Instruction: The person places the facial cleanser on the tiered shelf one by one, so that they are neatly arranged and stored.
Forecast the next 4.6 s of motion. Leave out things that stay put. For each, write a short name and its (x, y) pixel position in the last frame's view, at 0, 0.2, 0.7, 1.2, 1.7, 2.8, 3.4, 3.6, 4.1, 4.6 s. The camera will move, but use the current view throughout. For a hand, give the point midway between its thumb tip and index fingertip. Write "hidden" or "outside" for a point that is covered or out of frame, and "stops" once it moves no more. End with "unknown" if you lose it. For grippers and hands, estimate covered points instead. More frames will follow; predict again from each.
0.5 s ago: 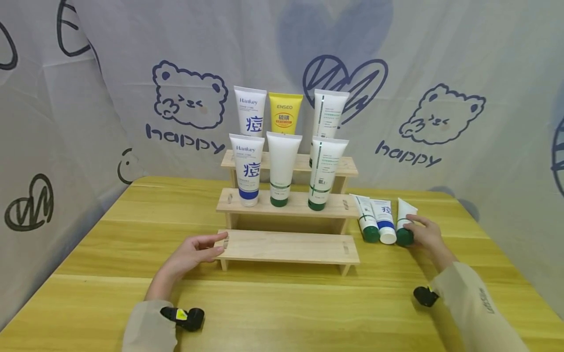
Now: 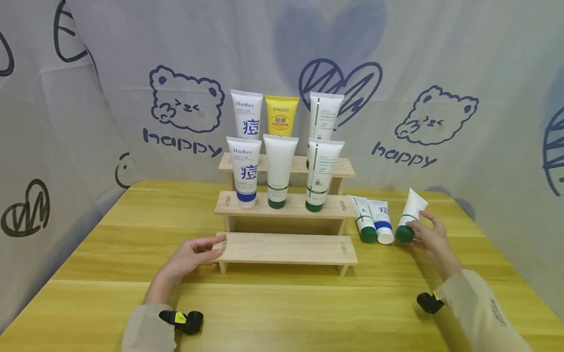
plain white cleanser tube with green cap: (410, 216) (413, 212) (411, 209) (398, 204) (382, 202) (334, 203) (295, 208) (282, 210) (257, 214) (238, 218)
right hand: (402, 214) (404, 212) (400, 205) (389, 202) (372, 204) (328, 208) (290, 212) (277, 214) (254, 218) (239, 225)

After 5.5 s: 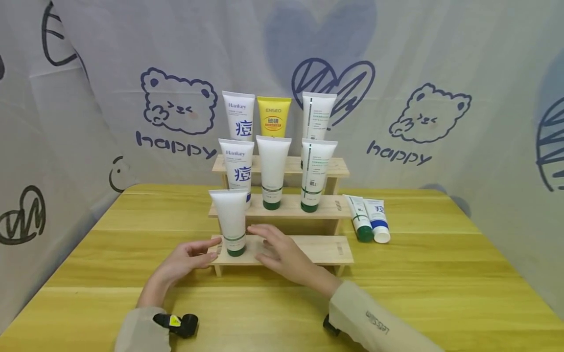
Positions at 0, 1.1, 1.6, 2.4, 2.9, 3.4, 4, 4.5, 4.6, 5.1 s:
white and blue cleanser tube: (378, 220) (378, 220) (378, 220) (378, 220) (378, 220) (378, 221) (383, 220) (387, 215) stops
right hand: (251, 240) (322, 242) (354, 234) (371, 212) (371, 212) (370, 214) (380, 214) (386, 213) (385, 213) (380, 213)

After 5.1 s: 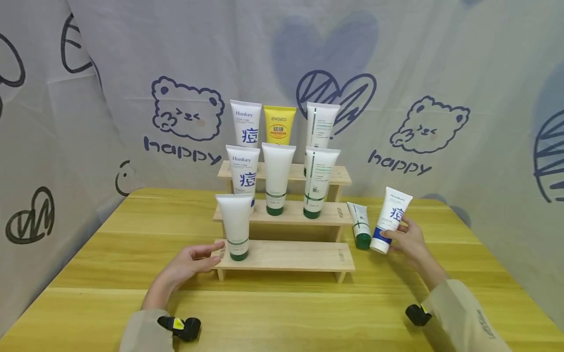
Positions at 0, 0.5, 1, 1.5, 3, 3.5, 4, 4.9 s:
white and blue cleanser tube: (390, 220) (390, 220) (379, 220) (359, 218) (306, 215) (295, 222) (287, 224) (279, 227)
right hand: (381, 221) (385, 217) (373, 219) (354, 218) (300, 215) (289, 225) (282, 227) (277, 235)

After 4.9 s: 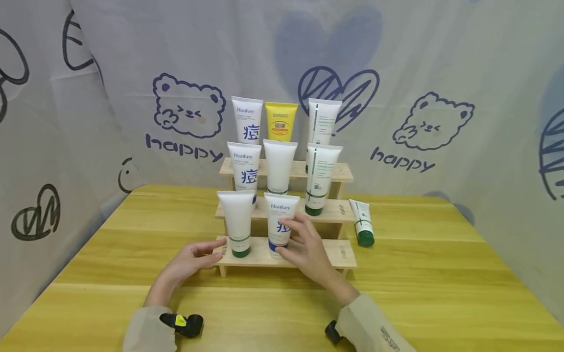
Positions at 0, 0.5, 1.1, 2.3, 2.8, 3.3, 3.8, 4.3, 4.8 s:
green-striped white cleanser tube with green cap: (363, 222) (363, 222) (363, 222) (363, 222) (362, 223) (363, 222) (367, 219) (377, 213) (387, 211)
right hand: (279, 232) (312, 214) (355, 200) (360, 209) (352, 216) (355, 217) (361, 216) (370, 211) (377, 208)

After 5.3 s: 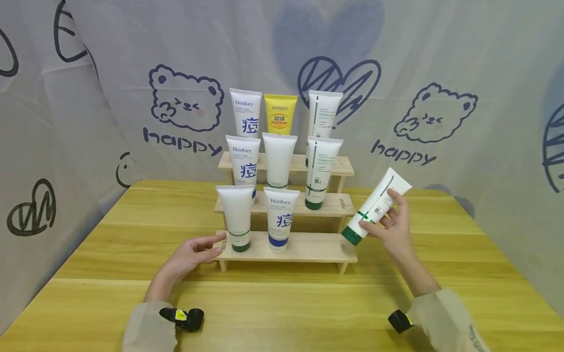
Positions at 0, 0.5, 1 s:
green-striped white cleanser tube with green cap: (376, 206) (354, 209) (332, 214)
right hand: (369, 205) (346, 210) (324, 216)

